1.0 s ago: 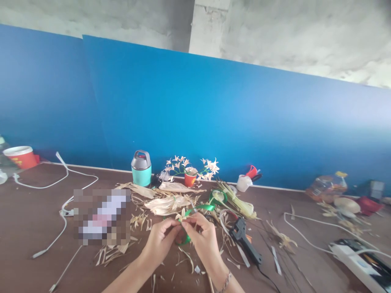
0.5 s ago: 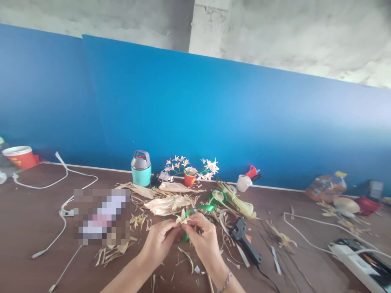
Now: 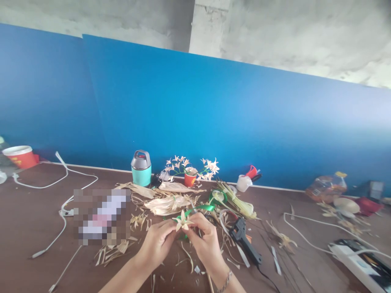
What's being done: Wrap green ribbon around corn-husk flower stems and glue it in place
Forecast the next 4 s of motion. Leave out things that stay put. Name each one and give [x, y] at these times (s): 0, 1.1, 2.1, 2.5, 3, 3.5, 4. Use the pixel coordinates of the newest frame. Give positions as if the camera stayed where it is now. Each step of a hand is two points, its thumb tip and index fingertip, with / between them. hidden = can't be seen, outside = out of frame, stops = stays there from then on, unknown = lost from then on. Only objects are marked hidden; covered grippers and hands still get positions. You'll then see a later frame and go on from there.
green satin ribbon: [186, 235] [186, 233] [187, 246] [187, 248] [188, 248] [188, 249] [185, 241]
left hand: [177, 229]/[183, 234] [182, 222]/[182, 230] [186, 229]/[180, 240] [186, 230]/[180, 242] [186, 232]/[180, 243] [186, 232]/[184, 241] [184, 233]/[182, 236]

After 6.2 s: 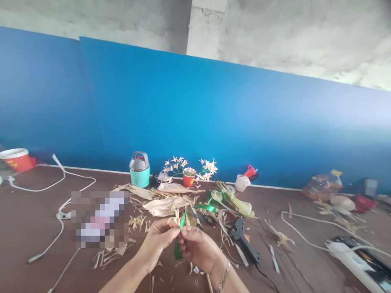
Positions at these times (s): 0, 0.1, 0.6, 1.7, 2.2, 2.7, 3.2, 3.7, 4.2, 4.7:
corn-husk flower with stem: [177, 221] [177, 220] [175, 215] [176, 215] [174, 214] [171, 216] [169, 216] [165, 214] [167, 214] [175, 220]
green satin ribbon: [178, 244] [177, 247] [184, 240] [182, 245] [184, 243] [181, 234] [186, 236] [184, 235] [185, 237] [185, 249]
left hand: [181, 229]/[179, 234] [182, 229]/[180, 234] [180, 224]/[175, 231] [180, 222]/[178, 234] [179, 221]/[173, 232] [178, 223]/[171, 232] [178, 222]/[172, 232] [174, 217]/[166, 228] [176, 219]/[168, 230] [182, 227]/[174, 237]
right hand: [182, 232]/[182, 238] [182, 234]/[182, 237] [180, 226]/[183, 231] [181, 229]/[184, 237] [180, 228]/[184, 233] [185, 228]/[183, 234] [184, 228]/[180, 233] [185, 220]/[187, 228] [189, 217]/[190, 229] [183, 233]/[184, 238]

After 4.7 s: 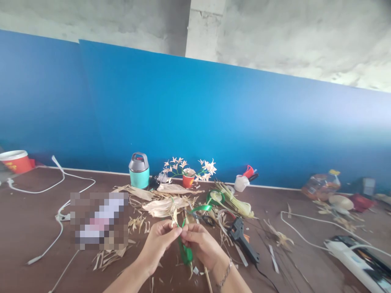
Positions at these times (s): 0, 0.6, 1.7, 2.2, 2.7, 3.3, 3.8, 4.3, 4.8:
green satin ribbon: [185, 249] [185, 241] [186, 247] [186, 244] [184, 245] [185, 247] [178, 243] [179, 243] [183, 253]

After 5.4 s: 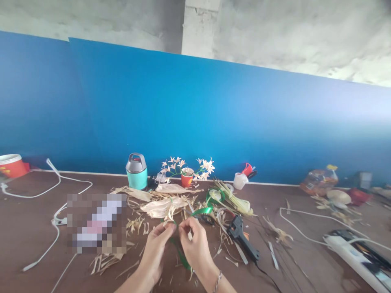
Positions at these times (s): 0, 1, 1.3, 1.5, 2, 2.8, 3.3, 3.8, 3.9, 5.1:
corn-husk flower with stem: [170, 217] [178, 223] [181, 225] [183, 224] stops
left hand: [177, 225]/[173, 233] [184, 231]/[178, 240] [186, 235]/[179, 242] [185, 235]/[179, 241] [180, 236]/[179, 241] [182, 236]/[177, 242] [181, 241]/[179, 242] [180, 238]/[176, 243] stops
right hand: [181, 229]/[181, 233] [180, 229]/[178, 230] [181, 233]/[184, 233] [181, 232]/[184, 234] [180, 232]/[184, 236] [181, 231]/[185, 237] [182, 235]/[186, 239] [182, 234]/[187, 239] [182, 235]/[186, 240] [181, 233]/[183, 237]

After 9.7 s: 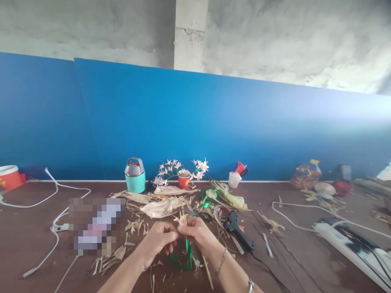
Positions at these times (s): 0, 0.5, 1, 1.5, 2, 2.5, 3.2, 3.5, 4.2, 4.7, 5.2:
left hand: [179, 234]/[177, 241] [178, 233]/[177, 238] [180, 234]/[176, 241] [180, 233]/[176, 237] [180, 235]/[177, 238] [178, 233]/[174, 237] [178, 234]/[175, 241] [182, 232]/[176, 240] [179, 237]/[177, 241] [181, 243]/[178, 247] [185, 248]/[180, 243]
right hand: [178, 228]/[183, 234] [176, 224]/[181, 230] [178, 227]/[181, 233] [177, 226]/[182, 233] [177, 227]/[182, 233] [181, 226]/[178, 228] [177, 226]/[183, 233] [176, 226]/[183, 233] [180, 231]/[186, 235] [186, 238]/[188, 242] [186, 236]/[190, 239]

